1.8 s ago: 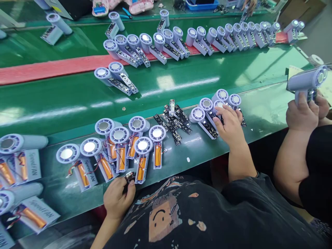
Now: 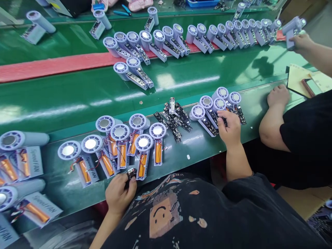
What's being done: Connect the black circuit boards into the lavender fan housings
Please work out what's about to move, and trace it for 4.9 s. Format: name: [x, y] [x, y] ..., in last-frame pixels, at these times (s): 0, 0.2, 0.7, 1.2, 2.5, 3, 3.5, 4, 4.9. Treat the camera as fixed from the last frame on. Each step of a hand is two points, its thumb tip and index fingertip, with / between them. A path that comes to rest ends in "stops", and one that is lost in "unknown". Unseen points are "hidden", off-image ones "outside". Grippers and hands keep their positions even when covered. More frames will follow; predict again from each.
black circuit board: [131, 174] [130, 172] [131, 173] [135, 173] [132, 180] [134, 181] [132, 182] [131, 183] [133, 177]
left hand: [133, 176]/[134, 177] [132, 176]/[132, 180] [134, 175]/[134, 178] [135, 175]/[135, 178] [130, 184]/[136, 184] [132, 184]/[139, 182] [130, 184]/[137, 184] [129, 185]/[135, 185] [129, 181]/[134, 181]
right hand: [219, 118]/[216, 117] [225, 123]/[220, 122] [221, 152]/[221, 157] [176, 174]/[174, 178] [191, 120]/[197, 105] [197, 83]/[198, 77] [194, 84]/[196, 78] [194, 85]/[196, 78] [179, 77]/[180, 71]

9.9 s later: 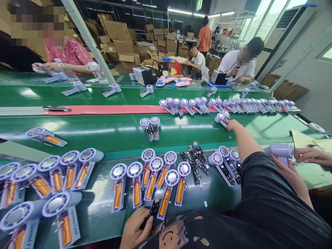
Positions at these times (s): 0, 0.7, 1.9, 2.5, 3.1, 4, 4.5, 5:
black circuit board: [153, 210] [156, 209] [159, 210] [160, 210] [160, 209] [153, 209] [160, 220] [127, 225]
left hand: [150, 217]/[153, 214] [152, 213]/[156, 214] [154, 216]/[157, 216] [155, 216]/[159, 213] [154, 215]/[158, 215] [150, 217]/[154, 218] [160, 233]/[164, 219] [142, 219]/[144, 228]
right hand: [224, 126]/[226, 124] [173, 143]/[170, 138] [170, 135]/[171, 130] [174, 135]/[175, 131] [179, 137]/[180, 133] [183, 208]/[178, 202] [156, 231]/[149, 225] [175, 208]/[171, 200]

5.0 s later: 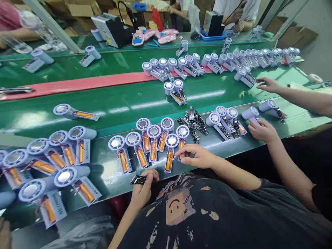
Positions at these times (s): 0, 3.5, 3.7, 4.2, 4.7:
black circuit board: [139, 180] [155, 176] [147, 176] [148, 179] [175, 169]
left hand: [151, 174]/[155, 180] [162, 172]/[165, 174] [155, 170]/[161, 172] [150, 178]/[158, 177] [176, 170]/[177, 168]

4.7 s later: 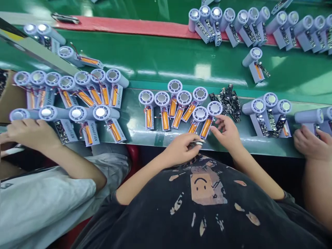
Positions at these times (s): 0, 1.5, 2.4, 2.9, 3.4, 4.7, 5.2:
black circuit board: [196, 144] [206, 131] [195, 141] [198, 142] [196, 138] [198, 138] [199, 138]
lavender fan housing with orange battery: [210, 119] [219, 133] [211, 136] stops
left hand: [197, 145]/[198, 144] [209, 132]/[211, 131] [195, 144]/[198, 143] [196, 145]/[200, 144] [196, 143]/[201, 131] [198, 140]/[202, 134] [198, 141]/[202, 134]
right hand: [211, 127]/[213, 118] [222, 130]/[221, 130] [210, 140]/[207, 140] [212, 135]/[209, 136] [207, 136]/[206, 139] [206, 135]/[205, 139] [207, 137]/[207, 133]

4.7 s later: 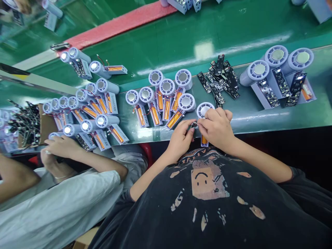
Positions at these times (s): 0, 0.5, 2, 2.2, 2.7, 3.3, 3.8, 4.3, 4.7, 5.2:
left hand: [192, 128]/[196, 121] [193, 129]/[197, 121] [199, 130]/[199, 133] [198, 130]/[198, 132] [196, 131]/[197, 119] [198, 135]/[202, 120] [196, 133]/[199, 121] [192, 133]/[195, 123] [195, 133]/[196, 127] [197, 130]/[197, 130]
right hand: [198, 121]/[200, 126] [200, 123]/[199, 119] [201, 130]/[198, 132] [201, 131]/[196, 132] [202, 122]/[203, 125] [201, 123]/[201, 127] [207, 125]/[205, 120] [215, 118]/[212, 119] [205, 127]/[202, 128] [201, 129]/[198, 130]

